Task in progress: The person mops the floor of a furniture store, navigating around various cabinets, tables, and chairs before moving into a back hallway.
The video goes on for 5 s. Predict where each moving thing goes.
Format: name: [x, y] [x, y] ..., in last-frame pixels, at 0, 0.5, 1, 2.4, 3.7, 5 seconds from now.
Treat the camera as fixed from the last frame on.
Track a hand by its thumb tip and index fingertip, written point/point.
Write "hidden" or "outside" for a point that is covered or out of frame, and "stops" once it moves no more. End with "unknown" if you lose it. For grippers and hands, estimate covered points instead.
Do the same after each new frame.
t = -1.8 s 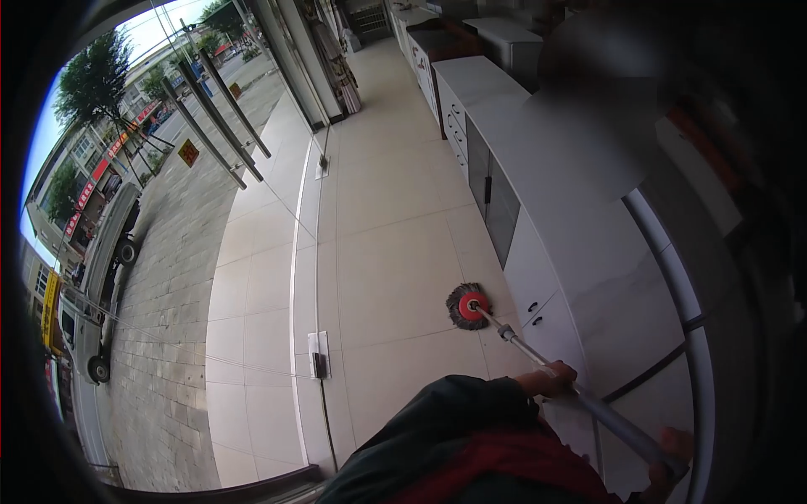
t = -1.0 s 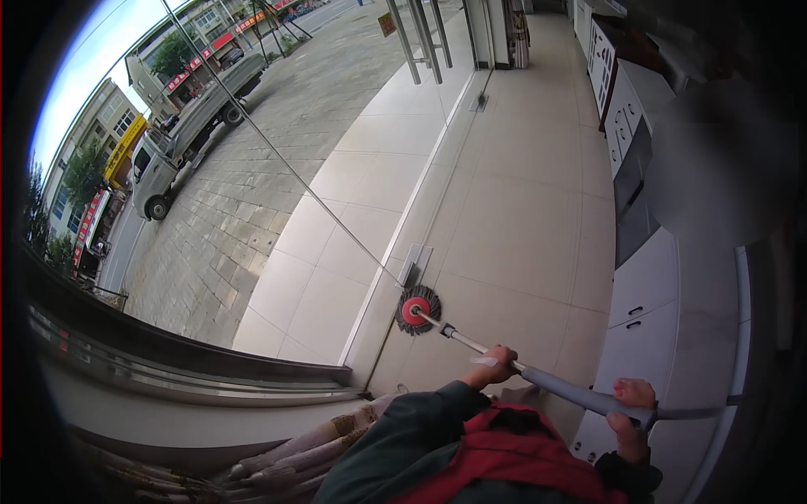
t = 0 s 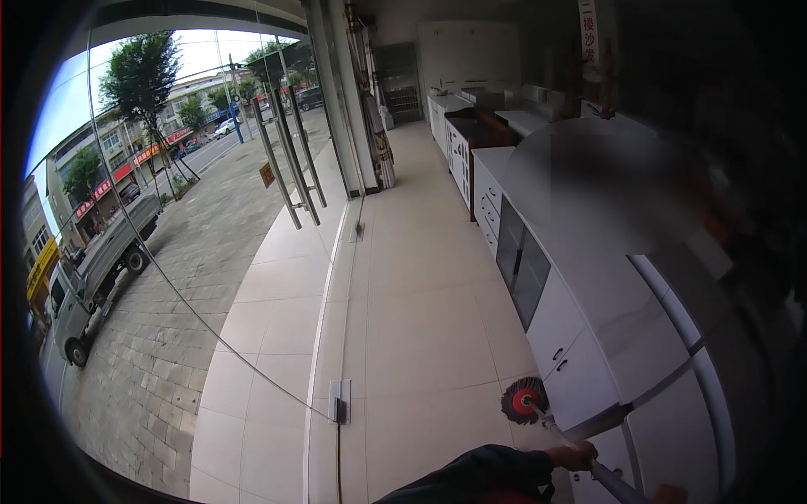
spin mop with red head and gray handle: [564, 441] [499, 477] outside outside hidden hidden
left hand: [587, 468]/[587, 460] [530, 476]/[524, 470] outside outside unknown
right hand: [648, 501]/[652, 503] [632, 491]/[645, 468] outside/[654, 497] unknown

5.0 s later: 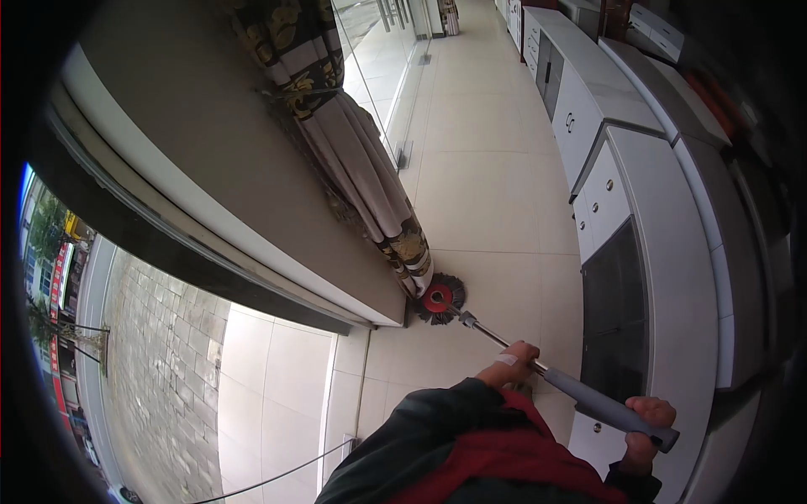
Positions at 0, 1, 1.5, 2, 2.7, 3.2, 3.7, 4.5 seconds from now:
spin mop with red head and gray handle: [520, 355] [516, 470] outside [585, 452] [599, 375] outside outside [527, 440]
left hand: [532, 369]/[532, 363] [517, 459]/[522, 455] outside [579, 451]/[579, 447] [592, 386]/[593, 375] outside outside [516, 431]/[522, 427]
right hand: [634, 436]/[652, 418] outside unknown

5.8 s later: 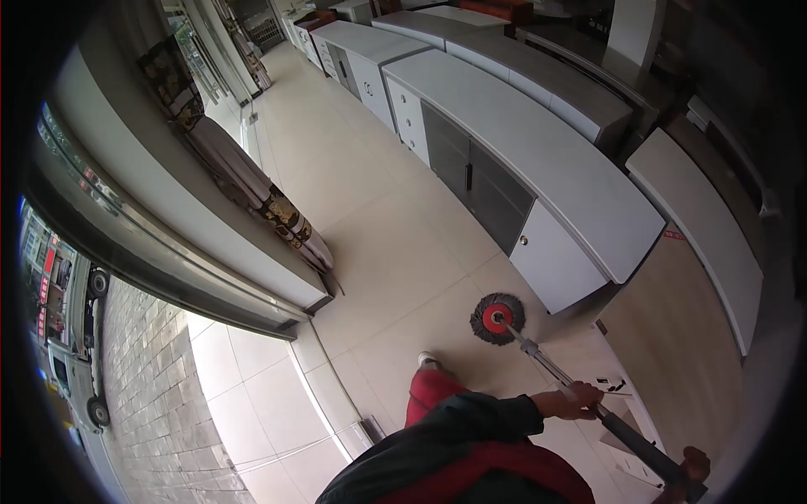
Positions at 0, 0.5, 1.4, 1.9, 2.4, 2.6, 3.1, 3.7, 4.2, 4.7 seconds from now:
spin mop with red head and gray handle: [571, 387] [429, 349] [421, 448] outside [524, 454] [564, 420] [594, 425] outside [594, 488] outside
left hand: [590, 419]/[591, 406] [455, 361]/[450, 355] [456, 420]/[444, 417] [474, 477]/[468, 476] [543, 424]/[536, 421] [570, 405]/[569, 398] [586, 416]/[589, 407] [553, 497]/[548, 495] [580, 470]/[572, 471] outside
right hand: [688, 476]/[691, 464] [545, 404]/[549, 385] [544, 424]/[518, 388] [495, 465]/[472, 458] [661, 429]/[666, 414] [680, 445]/[689, 429] [655, 499]/[672, 488] outside outside unknown

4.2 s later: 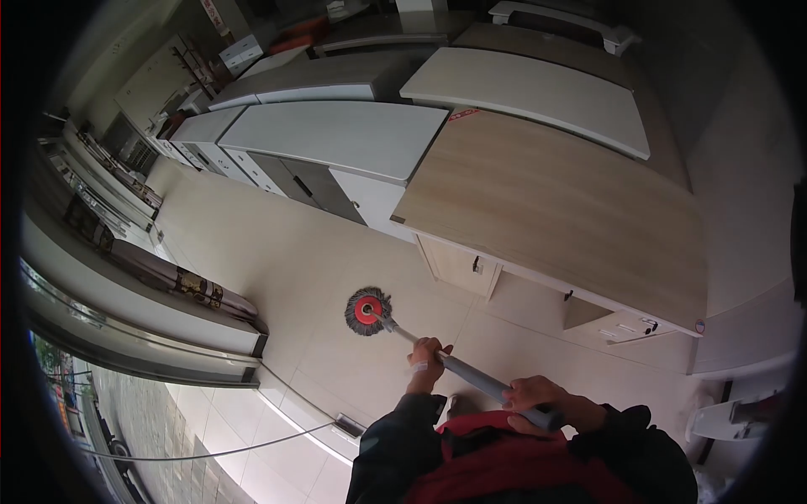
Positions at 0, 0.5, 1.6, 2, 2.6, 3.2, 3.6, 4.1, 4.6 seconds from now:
spin mop with red head and gray handle: [427, 350] [640, 383] [673, 390] [672, 414] [664, 370] [703, 362] [599, 386] [611, 402] [518, 402]
left hand: [450, 349]/[440, 353] [633, 388]/[621, 389] [645, 400]/[639, 394] [640, 423]/[635, 414] [617, 371]/[611, 368] [656, 371]/[651, 369] [584, 383]/[577, 387] [631, 393]/[621, 396] [523, 396]/[524, 389]
right hand: [514, 419]/[513, 409] [723, 424]/[735, 410] [691, 471]/[695, 470] [707, 481]/[712, 477] [740, 382]/[747, 364] [758, 364]/[760, 356] [673, 419]/[674, 413] [712, 407]/[715, 403] [611, 438]/[610, 428]

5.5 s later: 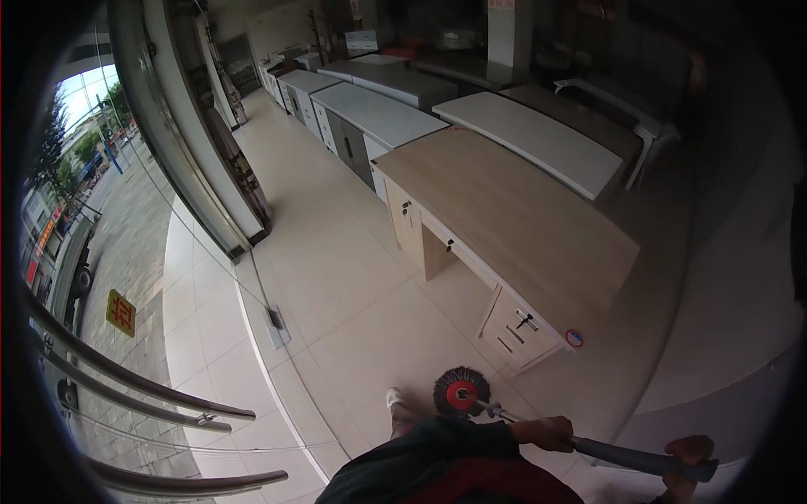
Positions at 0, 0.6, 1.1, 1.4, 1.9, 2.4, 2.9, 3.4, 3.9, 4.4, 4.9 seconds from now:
spin mop with red head and gray handle: [546, 433] [514, 333] [476, 301] [425, 314] [326, 324] [490, 410] [555, 445] [424, 395] [386, 408] outside outside
left hand: [568, 449]/[559, 443] [533, 356]/[531, 347] [501, 320]/[501, 310] [448, 321]/[445, 314] [357, 336]/[355, 333] [514, 430]/[516, 419] [589, 470]/[585, 459] [456, 400]/[448, 394] [413, 388]/[407, 395] [480, 479]/[471, 484] outside
right hand: [666, 474]/[684, 449] [604, 422]/[629, 408] [556, 343]/[564, 326] [542, 322]/[547, 305] [387, 344]/[384, 327] [614, 460]/[625, 450] [703, 484]/[712, 463] [568, 397]/[568, 380] [505, 381]/[490, 366] [533, 440]/[503, 434] outside

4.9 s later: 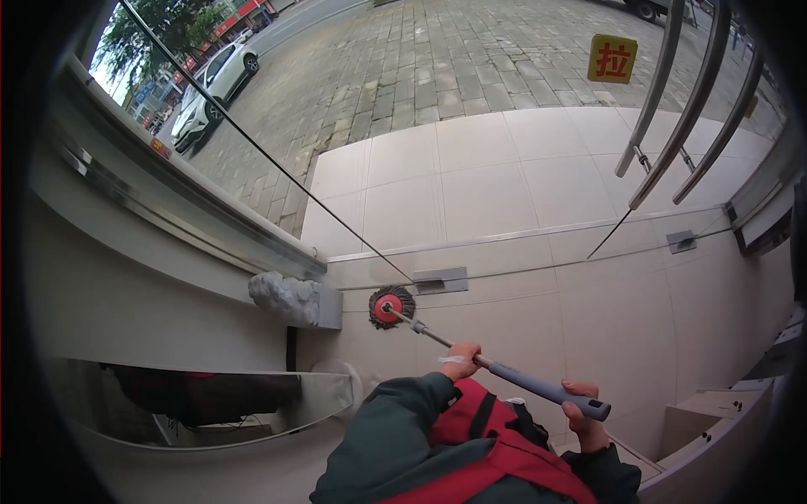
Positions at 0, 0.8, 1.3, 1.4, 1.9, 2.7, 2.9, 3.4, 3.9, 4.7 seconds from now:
spin mop with red head and gray handle: [464, 354] [340, 347] [333, 359] [347, 362] [413, 363] [286, 369] [297, 377] [362, 386] [401, 462] [440, 458]
left hand: [479, 364]/[477, 356] [376, 343]/[369, 339] [372, 347]/[370, 344] [390, 346]/[387, 343] [466, 325]/[456, 328] [322, 361]/[307, 351] [330, 372]/[318, 359] [401, 351]/[389, 354] [432, 413]/[422, 415] [441, 423]/[440, 421]
right hand: [565, 406]/[571, 389] [414, 335]/[412, 322] [395, 356]/[377, 338] [407, 356]/[388, 344] [448, 330]/[442, 292] [308, 377]/[301, 374] [333, 394]/[326, 389] [416, 395]/[402, 385] [444, 436]/[400, 443] [443, 396]/[417, 403]

